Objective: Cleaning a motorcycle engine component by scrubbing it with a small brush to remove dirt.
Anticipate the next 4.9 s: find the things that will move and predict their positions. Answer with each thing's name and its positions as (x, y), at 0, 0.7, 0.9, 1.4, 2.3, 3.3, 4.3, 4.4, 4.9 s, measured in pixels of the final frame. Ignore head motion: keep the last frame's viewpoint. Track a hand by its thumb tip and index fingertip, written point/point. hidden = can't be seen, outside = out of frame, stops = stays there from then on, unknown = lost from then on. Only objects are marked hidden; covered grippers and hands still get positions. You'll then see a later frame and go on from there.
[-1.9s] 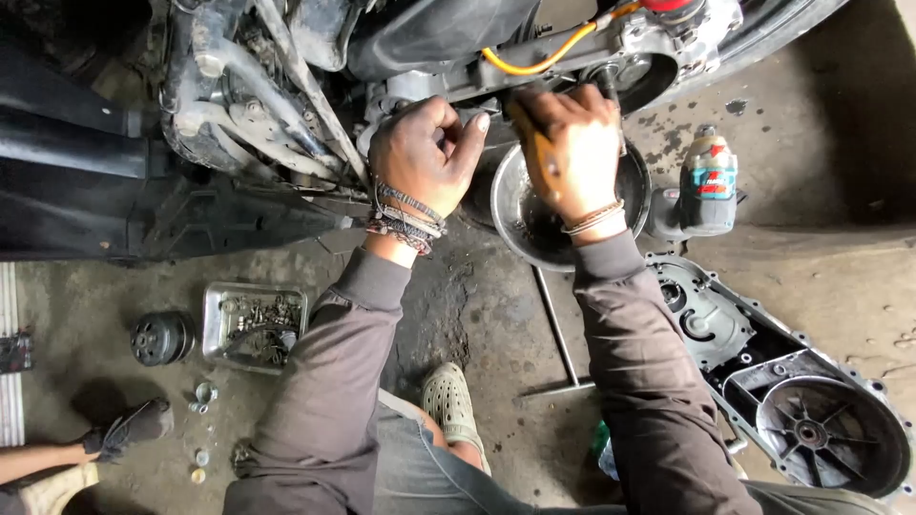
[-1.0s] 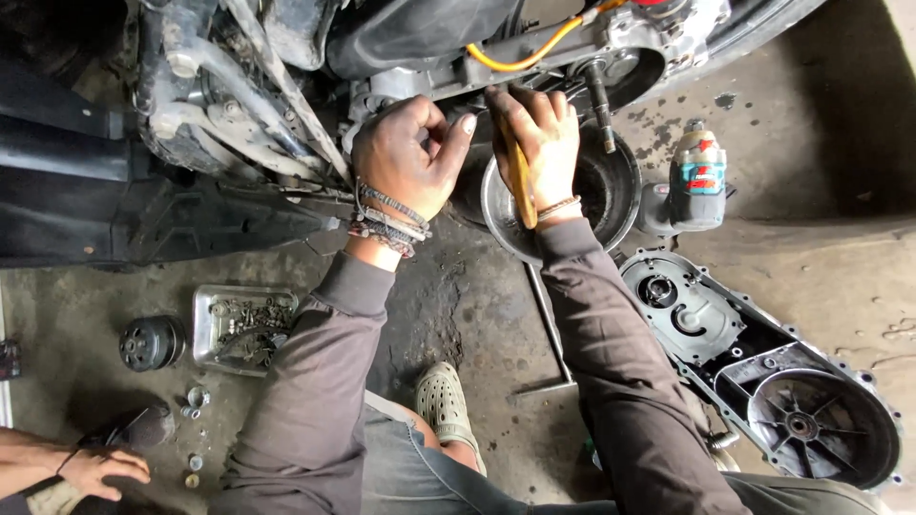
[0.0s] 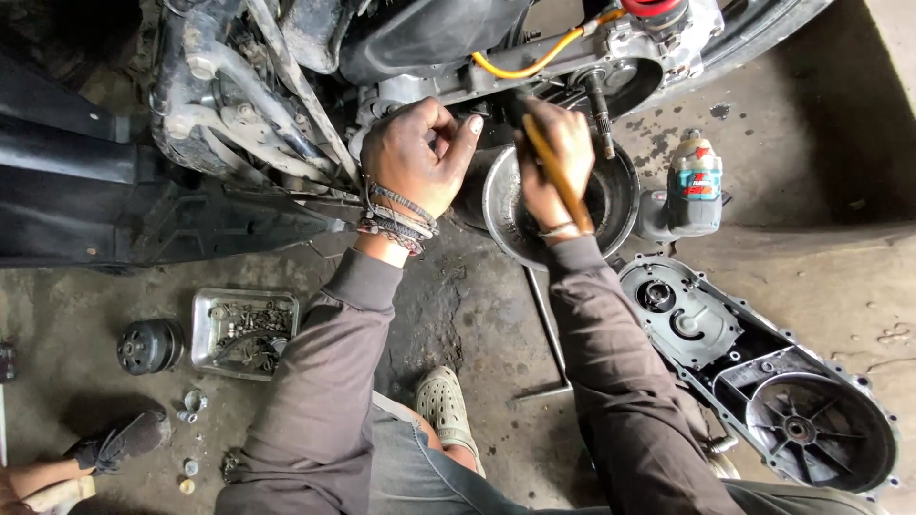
paintbrush with orange wooden handle: (540, 145) (558, 152) (542, 154) (559, 151) (560, 137) (561, 203) (537, 146) (547, 152) (561, 135)
right hand: (518, 127)/(525, 103) (534, 119)/(552, 98) (526, 140)/(534, 123) (541, 120)/(562, 104) (539, 110)/(560, 87) (541, 187)/(552, 176) (523, 147)/(536, 110) (530, 130)/(547, 106) (549, 119)/(568, 93)

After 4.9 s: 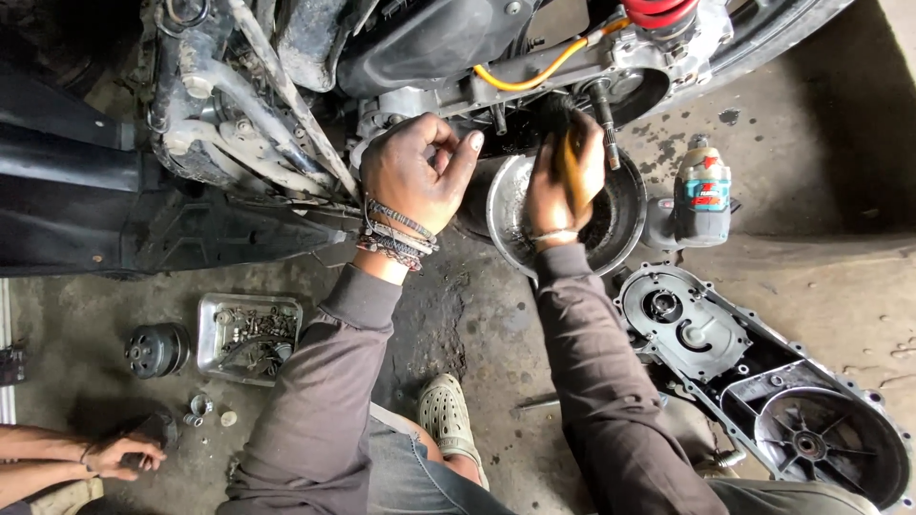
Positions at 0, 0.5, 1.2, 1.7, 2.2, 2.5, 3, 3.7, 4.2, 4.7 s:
paintbrush with orange wooden handle: (568, 150) (564, 143) (579, 140) (569, 140) (631, 150) (668, 133) (672, 154) (680, 148) (685, 149) (693, 165)
right hand: (555, 134)/(575, 108) (536, 126)/(558, 100) (555, 114)/(570, 92) (561, 114)/(592, 85) (621, 95)/(664, 98) (635, 94)/(656, 94) (651, 127)/(673, 124) (655, 121)/(675, 112) (647, 128)/(668, 103) (638, 155)/(653, 132)

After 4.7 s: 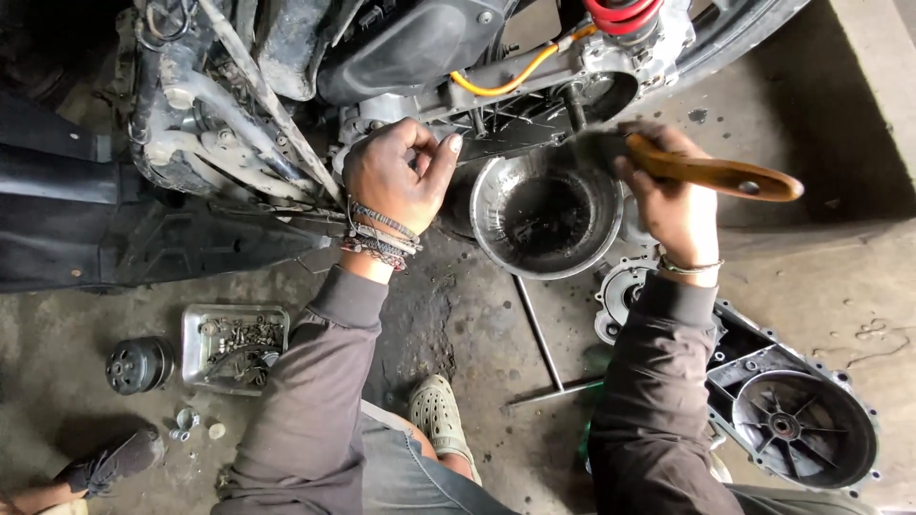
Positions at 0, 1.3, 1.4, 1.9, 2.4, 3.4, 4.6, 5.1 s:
paintbrush with orange wooden handle: (661, 160) (547, 203) (583, 171) (633, 117) (564, 160) (546, 136) (551, 131) (650, 135)
right hand: (610, 151)/(624, 129) (529, 181)/(542, 159) (563, 150)/(581, 126) (602, 129)/(602, 103) (544, 120)/(571, 114) (564, 125)/(536, 126) (565, 123)/(555, 124) (650, 100)/(633, 112)

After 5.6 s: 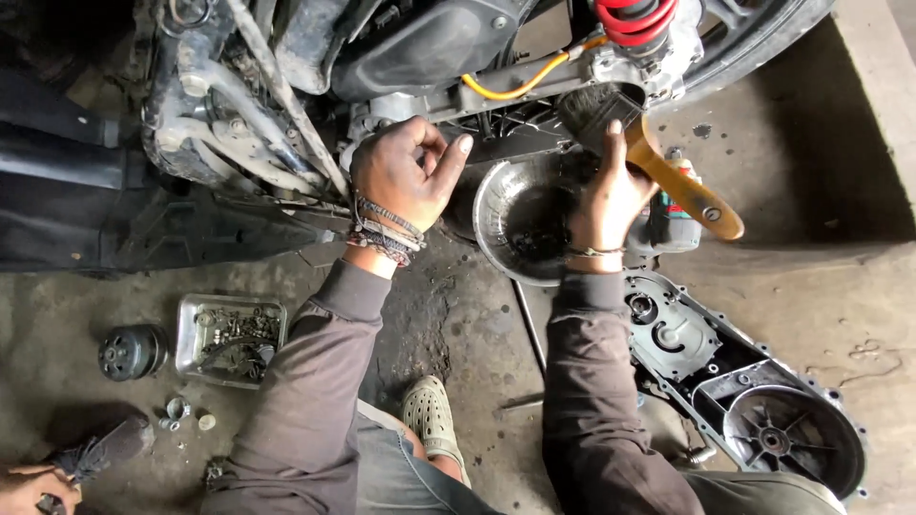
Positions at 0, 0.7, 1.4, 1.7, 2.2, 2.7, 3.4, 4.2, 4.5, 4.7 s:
paintbrush with orange wooden handle: (644, 152) (633, 141) (627, 148) (631, 153) (560, 221) (539, 226) (470, 232) (465, 224) (512, 190) (499, 202)
right hand: (617, 131)/(646, 136) (630, 128)/(639, 116) (626, 132)/(633, 145) (617, 133)/(635, 156) (544, 214)/(561, 189) (527, 218)/(532, 201) (458, 209)/(466, 204) (457, 205)/(462, 196) (511, 179)/(506, 148) (489, 180)/(485, 154)

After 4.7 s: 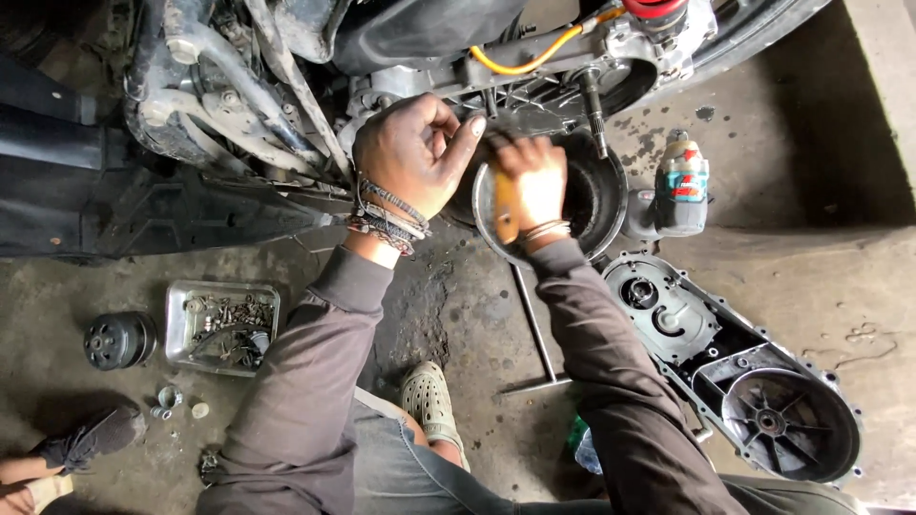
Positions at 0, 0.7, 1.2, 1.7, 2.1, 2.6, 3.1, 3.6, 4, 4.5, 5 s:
paintbrush with orange wooden handle: (505, 183) (545, 143) (560, 135) (555, 138) (562, 138) (548, 139) (592, 134) (554, 140) (552, 138) (564, 135) (555, 144)
right hand: (495, 160)/(492, 133) (527, 141)/(544, 109) (546, 111)/(568, 93) (527, 128)/(545, 105) (537, 126)/(554, 99) (536, 116)/(557, 90) (563, 112)/(583, 106) (542, 137)/(553, 112) (536, 121)/(549, 108) (546, 117)/(562, 105) (535, 119)/(546, 109)

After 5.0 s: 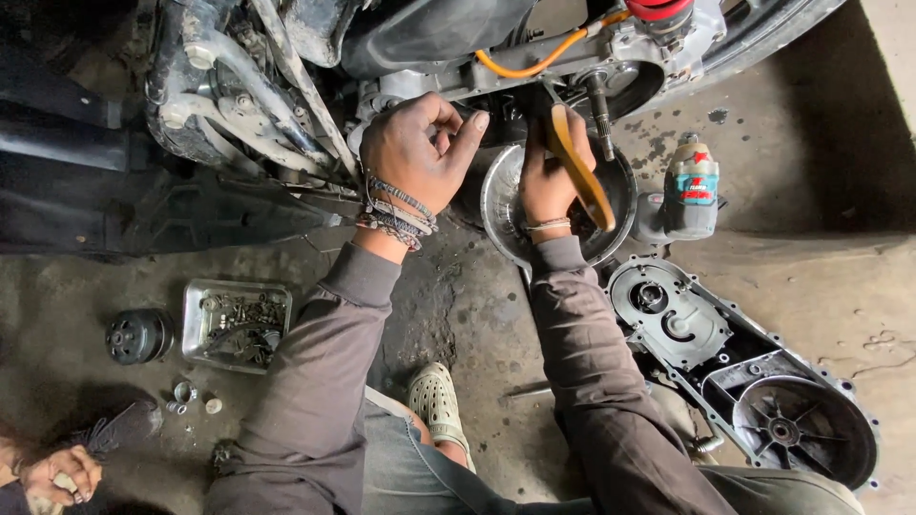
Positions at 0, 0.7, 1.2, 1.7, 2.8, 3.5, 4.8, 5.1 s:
paintbrush with orange wooden handle: (563, 145) (576, 141) (560, 134) (538, 142) (495, 126) (568, 144) (574, 111) (581, 109)
right hand: (543, 119)/(555, 110) (547, 124)/(571, 106) (532, 128)/(549, 115) (518, 129)/(535, 102) (484, 109)/(497, 95) (554, 107)/(540, 105) (540, 117)/(569, 94) (538, 103)/(565, 89)

